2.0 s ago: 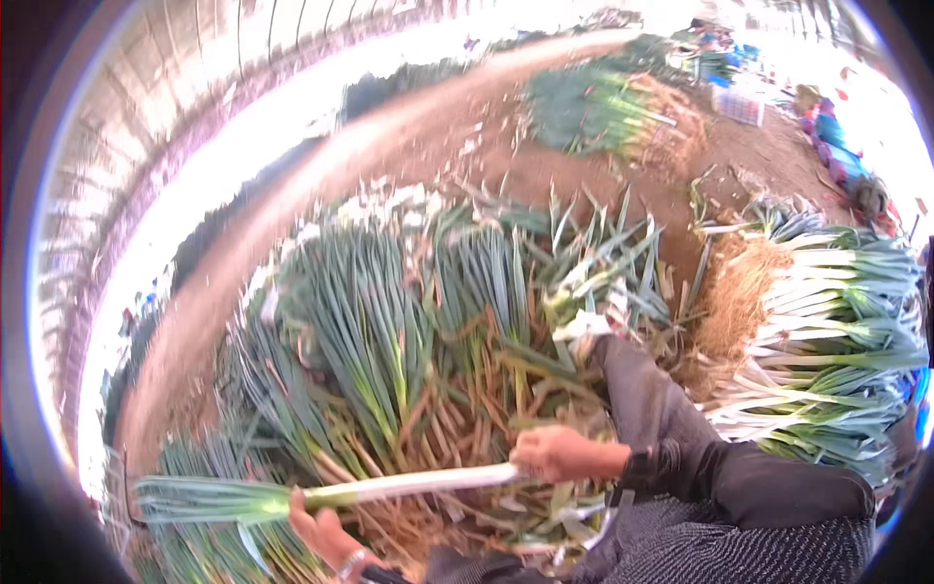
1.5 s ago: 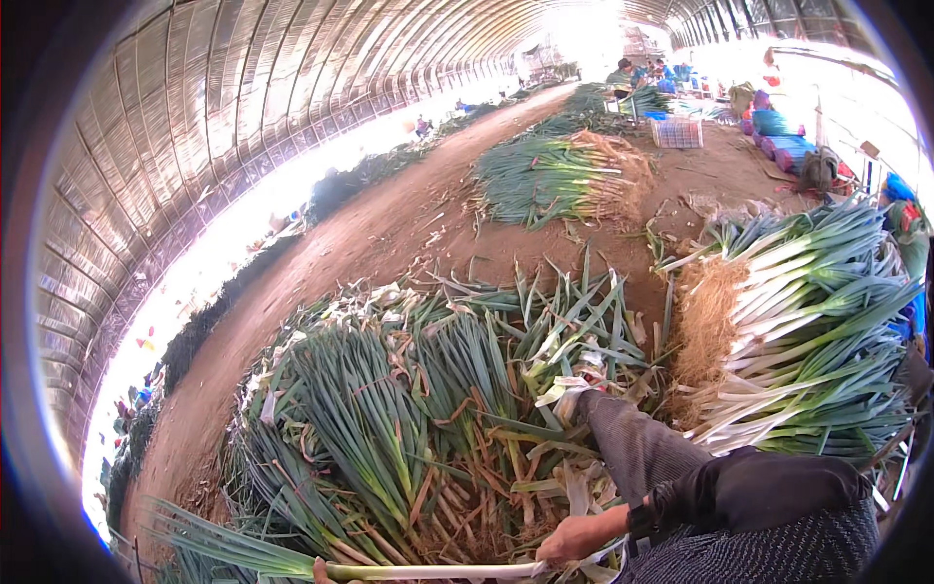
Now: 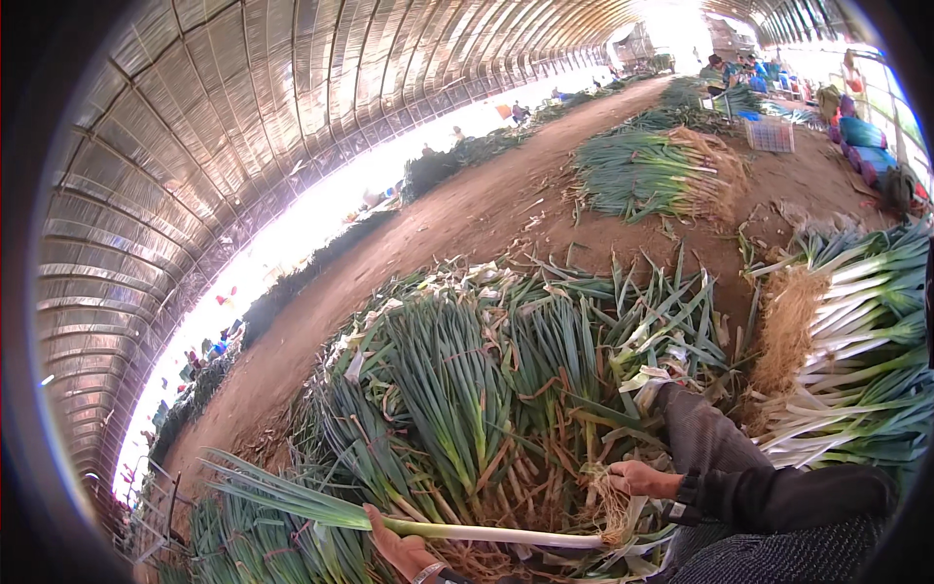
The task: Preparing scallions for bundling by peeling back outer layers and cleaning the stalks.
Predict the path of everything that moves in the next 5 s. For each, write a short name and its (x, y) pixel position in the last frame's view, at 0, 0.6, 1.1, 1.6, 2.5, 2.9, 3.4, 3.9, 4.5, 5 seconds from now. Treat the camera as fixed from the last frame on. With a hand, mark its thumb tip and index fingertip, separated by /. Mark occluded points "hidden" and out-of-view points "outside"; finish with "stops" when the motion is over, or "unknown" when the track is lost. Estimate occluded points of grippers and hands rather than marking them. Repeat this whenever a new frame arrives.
scallion with clean white stalk: (416, 529) (436, 516) (459, 498) (480, 484) (840, 205) hidden hidden hidden hidden hidden
scallion with withered outer layers: (578, 437) (578, 437) (578, 437) (578, 437) (578, 437) (578, 437) (578, 437) (573, 428) (522, 445) (468, 487)
left hand: (367, 507)/(382, 517) (394, 487)/(394, 491) (431, 472)/(422, 472) (453, 465)/(443, 463) (480, 454)/(473, 444) (482, 447)/(483, 443) (472, 472)/(472, 468) (471, 475)/(470, 470) (482, 456)/(485, 453) (447, 465)/(444, 461)
right hand: (603, 484)/(599, 480) (611, 522)/(605, 512) (569, 530)/(559, 512) (570, 537)/(563, 527) (814, 271)/(813, 264) (769, 346)/(767, 349) (587, 486)/(590, 489) (588, 463)/(590, 466) (627, 497)/(619, 489) (586, 525)/(569, 506)

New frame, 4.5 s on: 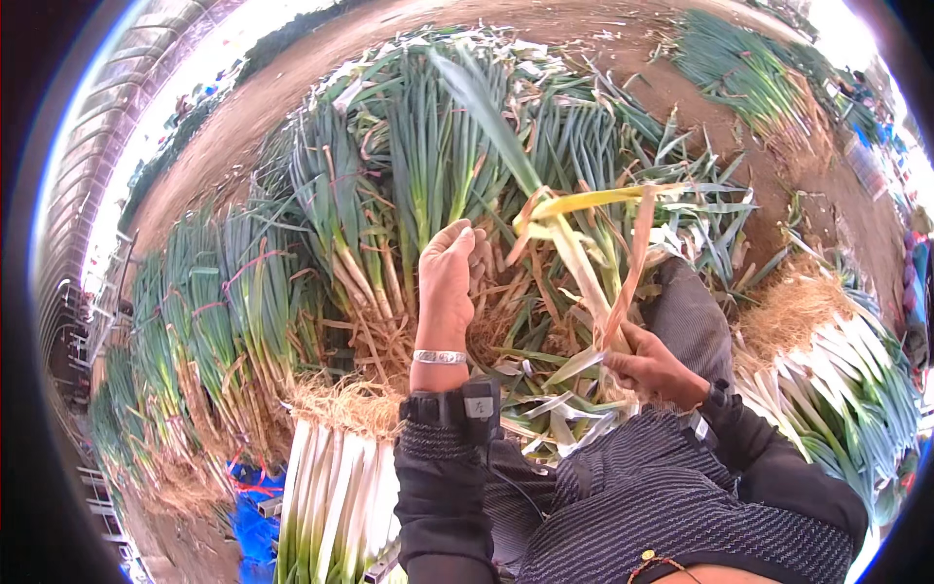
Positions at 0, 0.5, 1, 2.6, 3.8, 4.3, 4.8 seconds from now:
scallion with withered outer layers: (558, 229) (449, 265) (463, 256) (374, 273) (428, 261) stops
peeled outer scallion leaf: hidden hidden hidden (642, 192) (644, 266) stops
left hand: (467, 225)/(470, 222) (418, 221)/(416, 216) (434, 232)/(435, 218) (357, 228)/(356, 230) (391, 218)/(398, 200) (425, 213)/(414, 190) (425, 215)/(403, 200)
right hand: (605, 358)/(598, 341) (546, 366)/(534, 330) (469, 279)/(461, 262) (607, 226)/(595, 221) (491, 359)/(472, 329) (470, 328)/(463, 297) (471, 314)/(479, 307)

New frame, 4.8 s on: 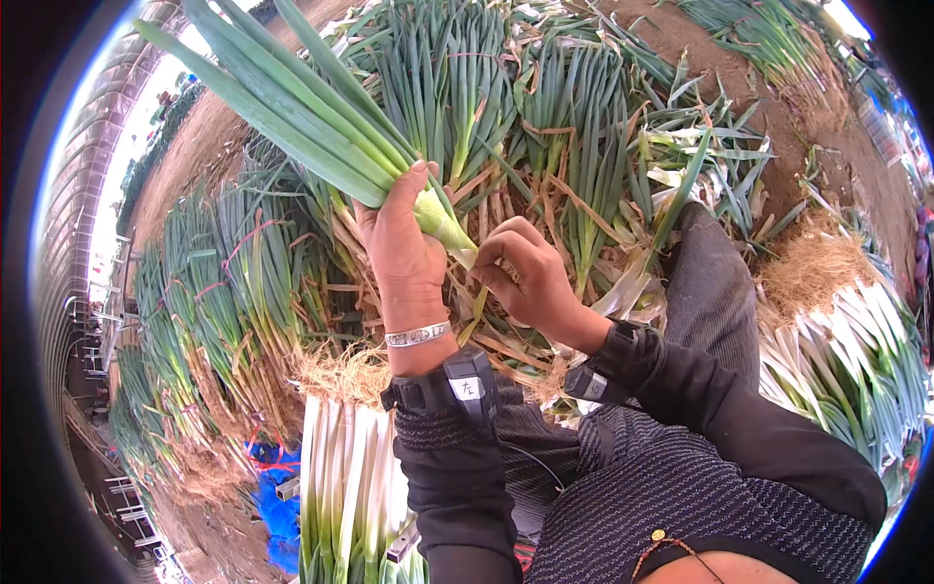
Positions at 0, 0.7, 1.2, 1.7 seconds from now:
scallion with withered outer layers: (433, 216) (416, 220) (369, 242) (402, 239)
left hand: (420, 164)/(394, 150) (398, 168)/(373, 160) (344, 188)/(337, 185) (358, 177)/(372, 164)
right hand: (480, 271)/(489, 263) (479, 270)/(478, 250) (506, 297)/(500, 293) (433, 257)/(420, 223)

